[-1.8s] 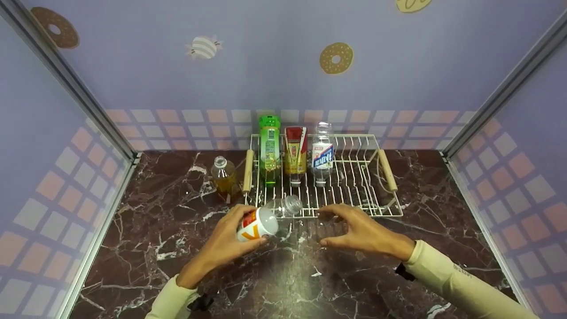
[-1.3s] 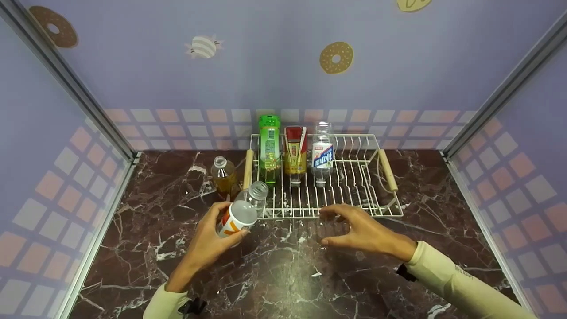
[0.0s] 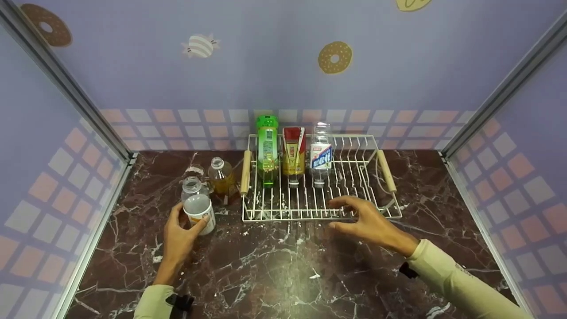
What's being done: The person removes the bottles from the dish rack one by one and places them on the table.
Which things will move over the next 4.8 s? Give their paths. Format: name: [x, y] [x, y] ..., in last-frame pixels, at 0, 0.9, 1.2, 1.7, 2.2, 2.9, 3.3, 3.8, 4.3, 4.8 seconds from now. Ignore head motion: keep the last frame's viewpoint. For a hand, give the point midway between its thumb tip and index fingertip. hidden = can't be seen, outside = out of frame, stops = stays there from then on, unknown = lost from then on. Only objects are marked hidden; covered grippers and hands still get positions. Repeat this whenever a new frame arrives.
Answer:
left hand: [196, 205] [191, 197] [189, 197] [179, 189] [192, 185] [227, 198] [243, 202] [247, 203] stops
right hand: [326, 211] [332, 210] [332, 211] [335, 211] [337, 209] [340, 207] [341, 206] stops

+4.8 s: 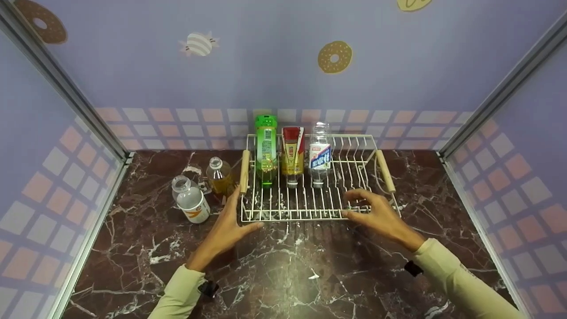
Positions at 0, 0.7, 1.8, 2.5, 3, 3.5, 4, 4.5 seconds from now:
clear bottle with blue label: [320, 156] [320, 156] [320, 156] [320, 156] [320, 156] [319, 155] [320, 151] [333, 147]
right hand: [341, 202] [340, 183] [334, 154] [328, 153] [324, 152] [321, 152] [322, 150] [335, 149]

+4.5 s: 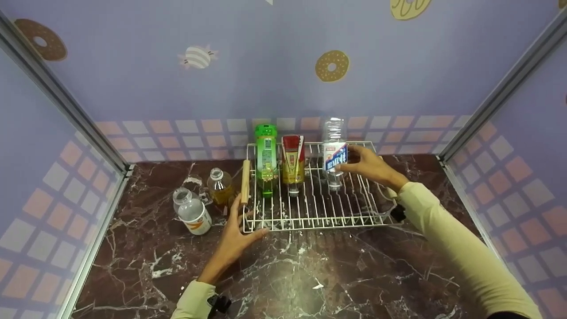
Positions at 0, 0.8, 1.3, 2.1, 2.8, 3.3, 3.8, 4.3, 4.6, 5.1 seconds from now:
clear bottle with blue label: [334, 155] [341, 166] [336, 174] [318, 198] [315, 218] [318, 224] [316, 234] [315, 237] [314, 239] [313, 241]
left hand: [251, 207] [251, 207] [251, 207] [250, 207] [250, 207] [250, 208] [247, 212] [249, 219] [253, 224] [256, 226]
right hand: [335, 156] [345, 167] [342, 175] [332, 199] [329, 209] [331, 211] [327, 218] [326, 221] [324, 224] [322, 225]

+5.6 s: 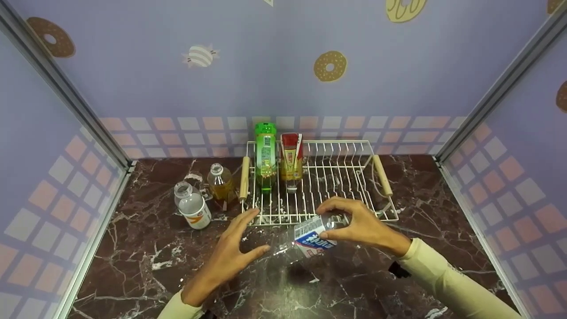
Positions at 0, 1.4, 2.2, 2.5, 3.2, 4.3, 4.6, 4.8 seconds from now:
clear bottle with blue label: [307, 237] [309, 248] [312, 252] [309, 249] [274, 245] [214, 237] [205, 237] [201, 238]
left hand: [262, 224] [300, 247] [306, 252] [299, 250] [265, 247] [209, 234] [200, 235] [198, 236]
right hand: [316, 223] [311, 239] [309, 244] [313, 236] [318, 228] [323, 223] stops

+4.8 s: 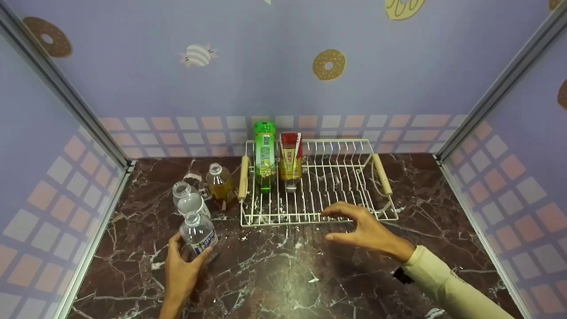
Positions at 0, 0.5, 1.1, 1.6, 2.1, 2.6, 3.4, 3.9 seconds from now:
left hand: [197, 236] [194, 236] [185, 224] [196, 210] [224, 206] [246, 206] stops
right hand: [321, 222] [321, 222] [322, 220] [325, 219] [328, 216] [332, 214] [333, 210] [333, 204]

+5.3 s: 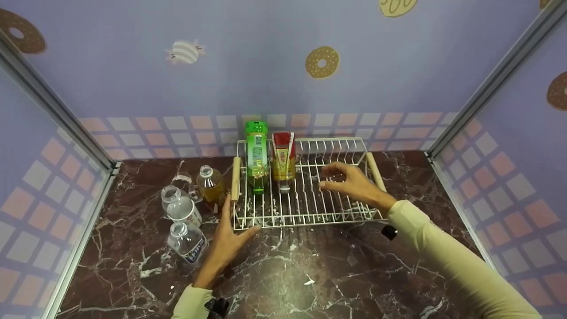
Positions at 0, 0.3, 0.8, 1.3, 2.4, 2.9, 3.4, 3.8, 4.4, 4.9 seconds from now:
bottle with red and yellow label: [283, 160] [283, 160] [283, 160] [283, 160] [283, 160] [283, 160] [282, 156] [289, 147] [304, 155] [314, 167]
right hand: [318, 174] [317, 170] [311, 163] [301, 159] [286, 157] [281, 161] [282, 158] [291, 148] [306, 155] [318, 167]

